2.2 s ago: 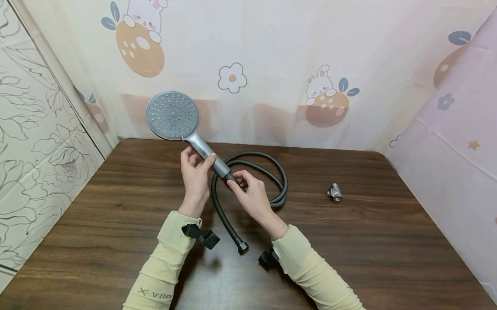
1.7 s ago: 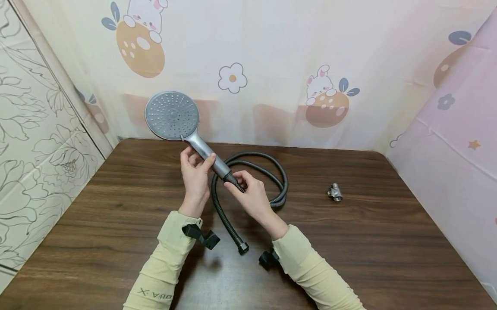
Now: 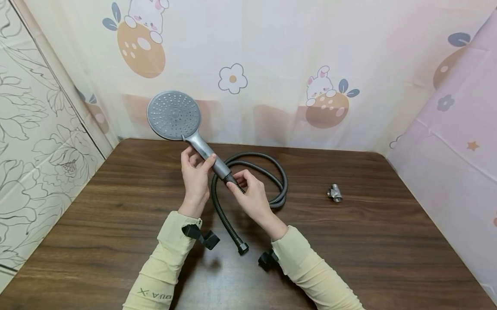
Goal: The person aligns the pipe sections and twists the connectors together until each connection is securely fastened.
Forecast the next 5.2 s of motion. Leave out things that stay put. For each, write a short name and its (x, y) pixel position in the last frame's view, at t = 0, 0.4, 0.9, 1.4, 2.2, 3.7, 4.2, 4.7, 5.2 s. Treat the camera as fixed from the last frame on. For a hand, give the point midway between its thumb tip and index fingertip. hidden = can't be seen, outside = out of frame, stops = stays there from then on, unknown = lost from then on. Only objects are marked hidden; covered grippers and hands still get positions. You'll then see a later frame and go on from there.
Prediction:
gray handheld shower head: (186, 131) (187, 130) (186, 131) (187, 132) (187, 132) (189, 131) (187, 132) (186, 136) (187, 143)
left hand: (212, 148) (212, 149) (212, 149) (213, 149) (213, 149) (212, 150) (212, 150) (212, 154) (212, 159)

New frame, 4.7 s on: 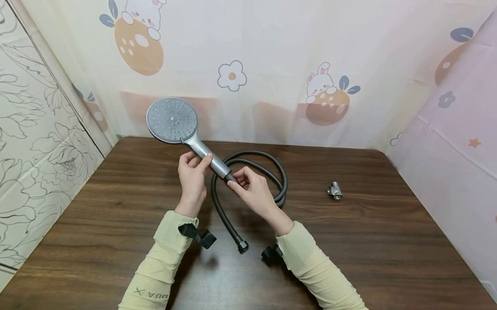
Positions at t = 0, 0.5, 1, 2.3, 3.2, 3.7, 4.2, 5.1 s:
gray handheld shower head: (185, 134) (185, 142) (185, 146) (189, 150) (192, 153) (194, 156) (195, 158) (194, 160)
left hand: (211, 152) (211, 158) (210, 161) (211, 163) (211, 165) (212, 167) (213, 168) (210, 171)

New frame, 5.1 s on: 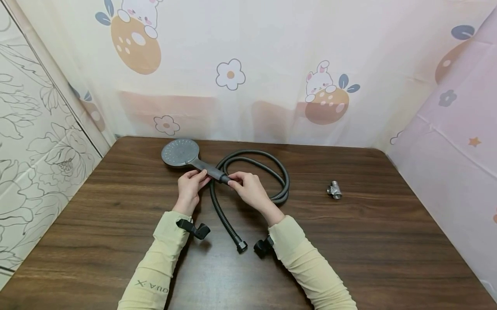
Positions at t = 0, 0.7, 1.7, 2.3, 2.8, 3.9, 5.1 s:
left hand: (209, 171) (209, 172) (210, 171) (209, 171) (207, 170) (226, 191) (243, 221)
right hand: (234, 181) (233, 179) (234, 182) (236, 182) (248, 181) (275, 176) (298, 177)

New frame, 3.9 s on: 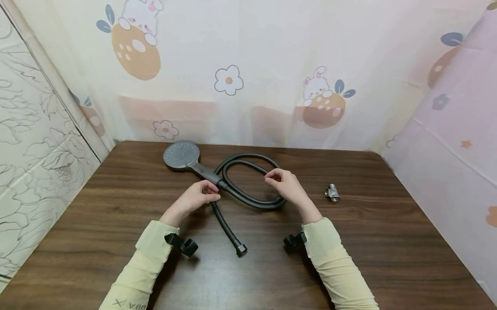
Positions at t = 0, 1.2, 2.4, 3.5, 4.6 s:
left hand: (225, 195) (242, 224) (249, 243) (249, 249) (249, 253)
right hand: (273, 179) (296, 179) (320, 180) (339, 182) (343, 194)

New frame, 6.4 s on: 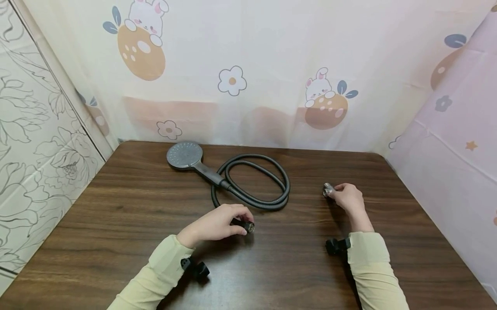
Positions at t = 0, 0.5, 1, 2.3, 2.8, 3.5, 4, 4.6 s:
small metal angle valve: (328, 190) (327, 189) (323, 186) (303, 179) (293, 177) (284, 174) (279, 174) (276, 172)
left hand: (258, 229) (257, 217) (258, 213) (257, 197) (258, 194) (256, 192) (256, 189) (257, 187)
right hand: (341, 192) (341, 185) (337, 181) (313, 174) (305, 171) (296, 166) (290, 167) (288, 164)

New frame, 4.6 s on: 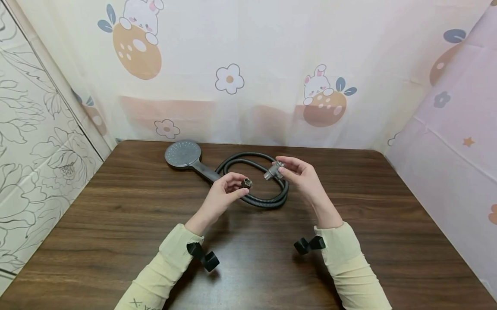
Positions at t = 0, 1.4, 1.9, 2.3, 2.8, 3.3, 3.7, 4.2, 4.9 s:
small metal angle valve: (274, 171) (260, 169) stops
right hand: (286, 163) (271, 161) (270, 160) stops

